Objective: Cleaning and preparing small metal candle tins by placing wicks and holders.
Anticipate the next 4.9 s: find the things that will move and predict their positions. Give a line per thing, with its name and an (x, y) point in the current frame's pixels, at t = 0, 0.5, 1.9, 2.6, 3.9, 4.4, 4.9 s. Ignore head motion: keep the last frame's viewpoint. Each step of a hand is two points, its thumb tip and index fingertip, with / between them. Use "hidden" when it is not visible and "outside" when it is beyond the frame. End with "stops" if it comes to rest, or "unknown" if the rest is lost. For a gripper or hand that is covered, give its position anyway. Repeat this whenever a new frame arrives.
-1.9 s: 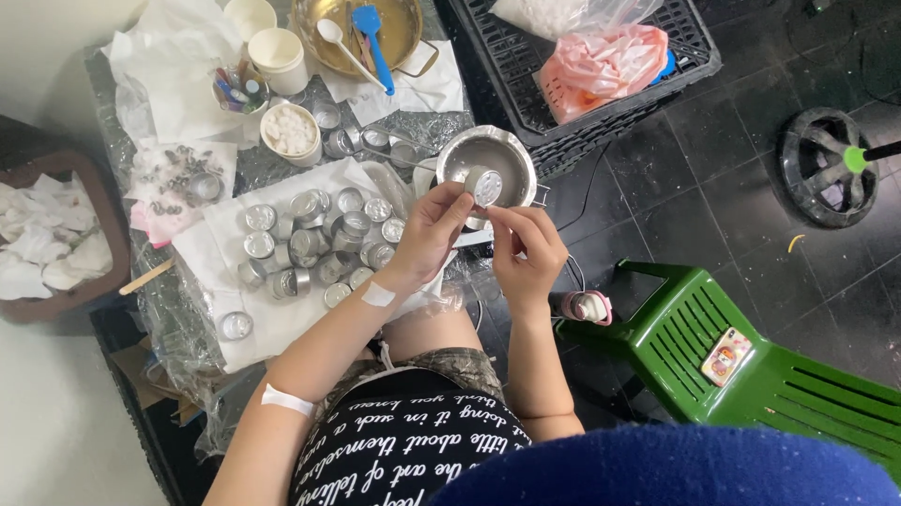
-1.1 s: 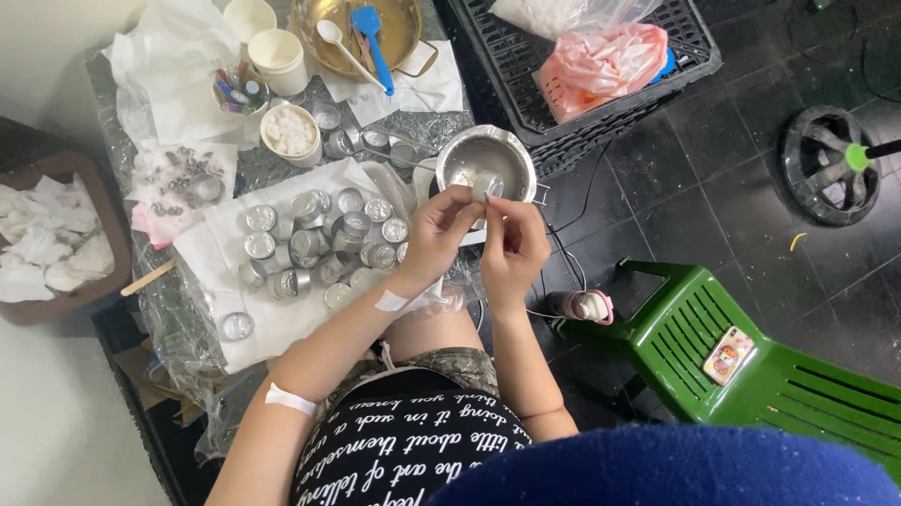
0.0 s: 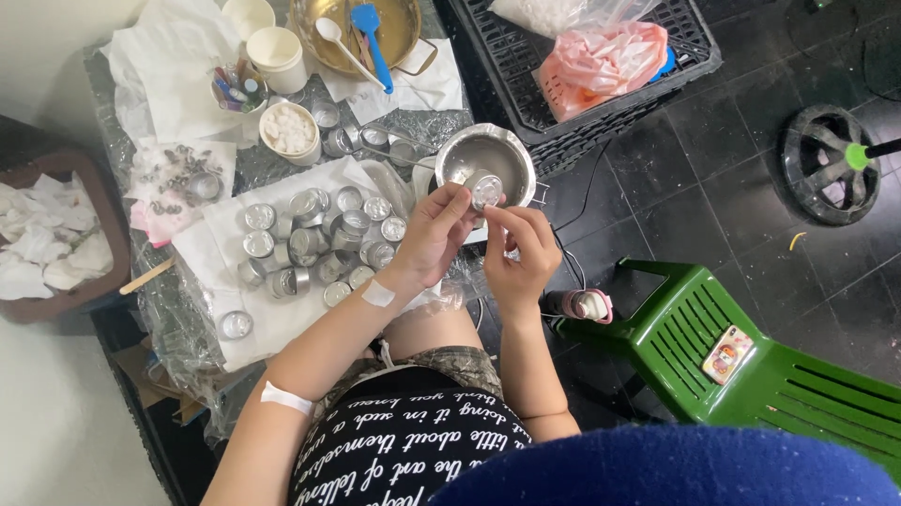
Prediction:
small aluminum tealight tin: (484, 190) (487, 190) (474, 183) (484, 192) (481, 196) (464, 186) (478, 194)
left hand: (463, 192)/(476, 197) (464, 192)/(474, 197) (447, 189)/(462, 182) (466, 207)/(471, 199) (461, 197)/(469, 196) (476, 209)/(473, 200) (483, 217)/(481, 186)
right hand: (490, 213)/(491, 208) (492, 215)/(491, 209) (529, 199)/(538, 172) (496, 218)/(492, 211) (495, 229)/(490, 219) (521, 218)/(510, 181) (491, 197)/(499, 179)

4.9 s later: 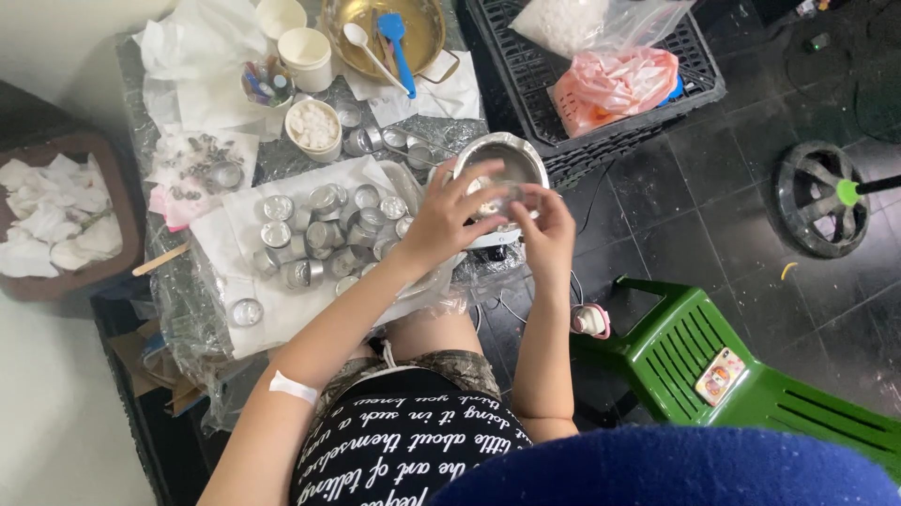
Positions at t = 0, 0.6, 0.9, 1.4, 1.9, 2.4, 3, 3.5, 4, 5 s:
small aluminum tealight tin: (501, 200) (394, 226) (250, 251) (242, 265) stops
small aluminum tealight tin: hidden hidden (385, 254) (402, 246) (380, 266) (408, 248) (395, 256) (311, 280) stops
small aluminum tealight tin: (227, 176) (227, 176) (227, 176) (227, 176) (227, 176) (227, 176) (227, 176) (227, 176) (227, 176) (336, 247)
thin metal pin: hidden hidden hidden hidden hidden hidden (529, 211) (441, 269) (433, 267) (381, 253)
left hand: (504, 222)/(505, 192) (412, 244)/(402, 203) (273, 255)/(225, 206) (275, 317)/(270, 303) (366, 280)/(368, 253) (385, 265)/(390, 249) (391, 283)/(379, 274) (315, 300)/(303, 274) (306, 271)/(284, 245) (307, 252)/(332, 230)
right hand: (512, 204)/(521, 187) (435, 237)/(433, 210) (398, 253)/(394, 235) (415, 248)/(408, 232) (391, 283)/(393, 244) (410, 271)/(419, 234) (513, 198)/(529, 205) (437, 265)/(441, 232) (422, 253)/(423, 226) (393, 260)/(374, 252)

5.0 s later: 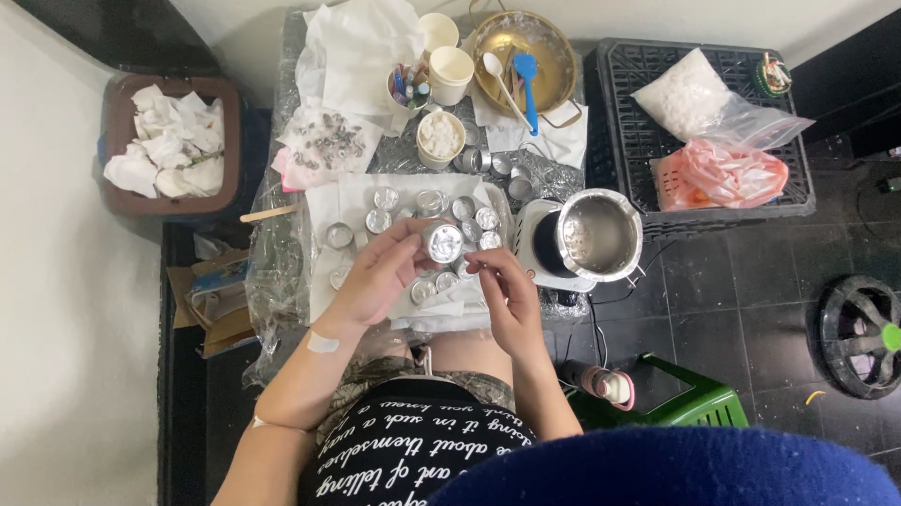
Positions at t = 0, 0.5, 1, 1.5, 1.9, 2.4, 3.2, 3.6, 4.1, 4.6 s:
small aluminum tealight tin: (443, 243) (357, 209) (351, 225) (349, 210) stops
small aluminum tealight tin: (394, 263) (394, 263) (394, 263) (392, 260) (409, 263) (447, 261) (535, 264) (578, 270) (584, 279) (588, 285)
thin metal pin: (474, 261) (479, 248) (456, 263) (457, 262) hidden hidden hidden hidden hidden hidden
left hand: (413, 239)/(440, 227) (366, 224)/(358, 220) (358, 240)/(349, 234) (403, 275)/(396, 252) (399, 277)/(399, 255) (424, 278)/(418, 242) (515, 275)/(513, 266) (552, 292)/(554, 272) (566, 304)/(562, 287) (573, 309)/(569, 293)
right hand: (483, 272)/(470, 258) (477, 254)/(481, 242) (454, 267)/(457, 256) (453, 268)/(456, 258) (409, 277)/(420, 237) (445, 285)/(460, 244) (547, 283)/(552, 276) (563, 294)/(571, 294) (564, 304)/(580, 291) (565, 311)/(578, 299)

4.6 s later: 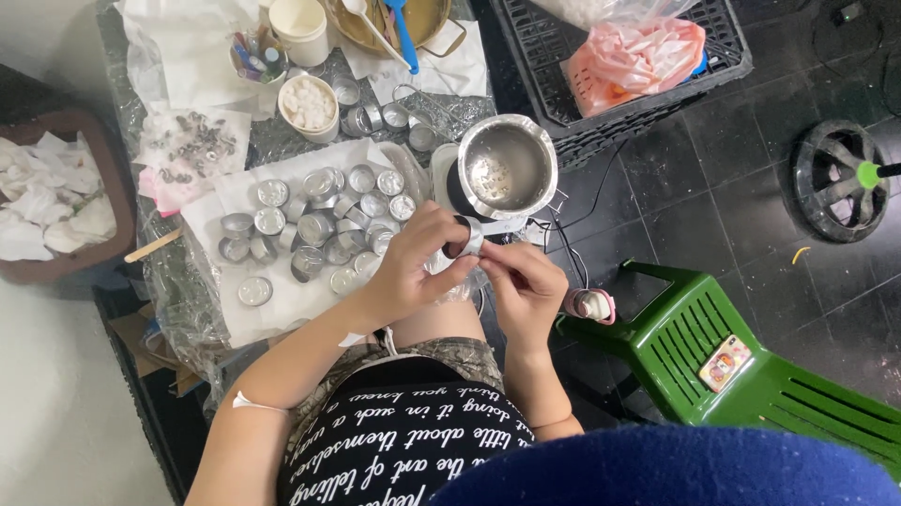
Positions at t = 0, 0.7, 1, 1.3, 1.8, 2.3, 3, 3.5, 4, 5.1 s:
small aluminum tealight tin: (466, 236) (463, 235) (471, 233) (473, 236) (472, 238) (474, 247) (477, 255) (493, 257) (491, 252) (270, 254)
left hand: (476, 260)/(466, 245) (474, 256)/(462, 244) (477, 263)/(466, 240) (481, 261)/(470, 245) (476, 264)/(475, 247) (485, 273)/(471, 260) (481, 278)/(477, 265) (489, 285)/(485, 273) (489, 281)/(486, 268) (287, 262)/(277, 260)
right hand: (481, 260)/(488, 244) (483, 256)/(486, 246) (483, 263)/(492, 237) (486, 257)/(495, 239) (489, 259)/(494, 249) (487, 267)/(492, 249) (490, 276)/(499, 246) (512, 271)/(519, 255) (500, 275)/(507, 258) (523, 151)/(529, 153)

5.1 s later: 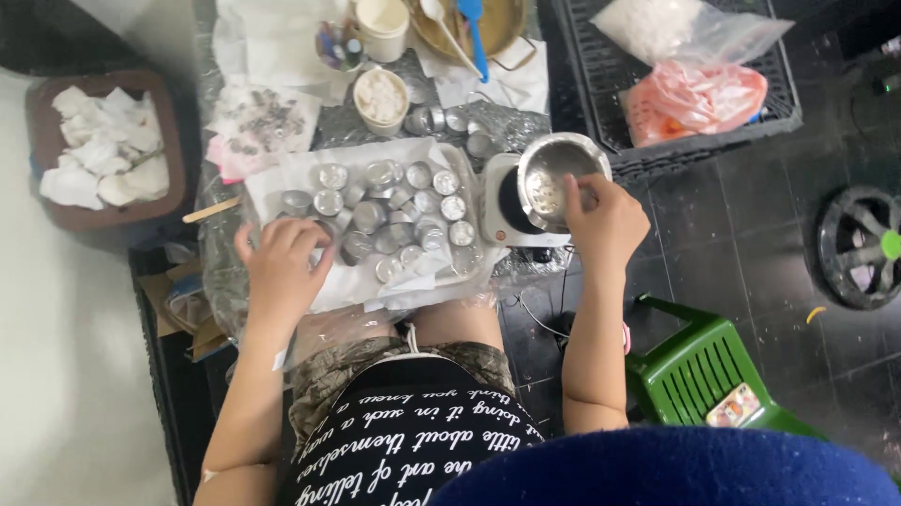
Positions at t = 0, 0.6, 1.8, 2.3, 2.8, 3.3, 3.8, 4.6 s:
small aluminum tealight tin: (420, 121) hidden (448, 204) (462, 221) (470, 221) (469, 217) (474, 238) (496, 232)
left hand: (332, 249)/(323, 245) (440, 135)/(441, 125) (416, 193)/(454, 189) (450, 234)/(463, 201) (463, 238)/(467, 193) (449, 214)/(471, 190) (454, 215)/(467, 197) (491, 258)/(484, 244)
right hand: (574, 179)/(580, 181) (581, 184)/(569, 176) (579, 188)/(585, 166) (582, 197)/(582, 164) (587, 202)/(588, 175) (567, 196)/(581, 201) (569, 193)/(580, 207) (513, 254)/(516, 209)

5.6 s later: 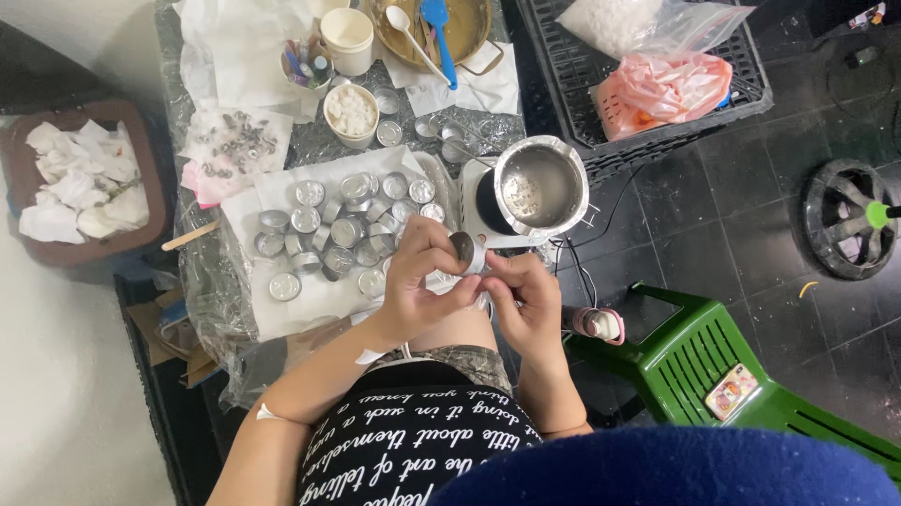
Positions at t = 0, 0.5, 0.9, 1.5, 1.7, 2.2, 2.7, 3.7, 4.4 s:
small aluminum tealight tin: (467, 253) (469, 263) (478, 264) (486, 277) (491, 257) (465, 234) (468, 235) (473, 238) (468, 248)
thin metal pin: hidden hidden hidden hidden hidden (570, 179) (552, 189) (490, 260) hidden
left hand: (476, 275)/(460, 273) (480, 291)/(459, 287) (487, 296)/(469, 288) (493, 306)/(476, 306) (495, 289)/(478, 285) (467, 260)/(457, 249) (467, 260)/(466, 239) (475, 263)/(467, 257) (479, 270)/(463, 274)
right hand: (490, 277)/(492, 258) (496, 288)/(492, 271) (499, 293)/(495, 252) (512, 286)/(499, 272) (528, 256)/(517, 238) (566, 185)/(564, 170) (553, 189)/(568, 196) (492, 265)/(495, 240) (495, 268)/(490, 258)

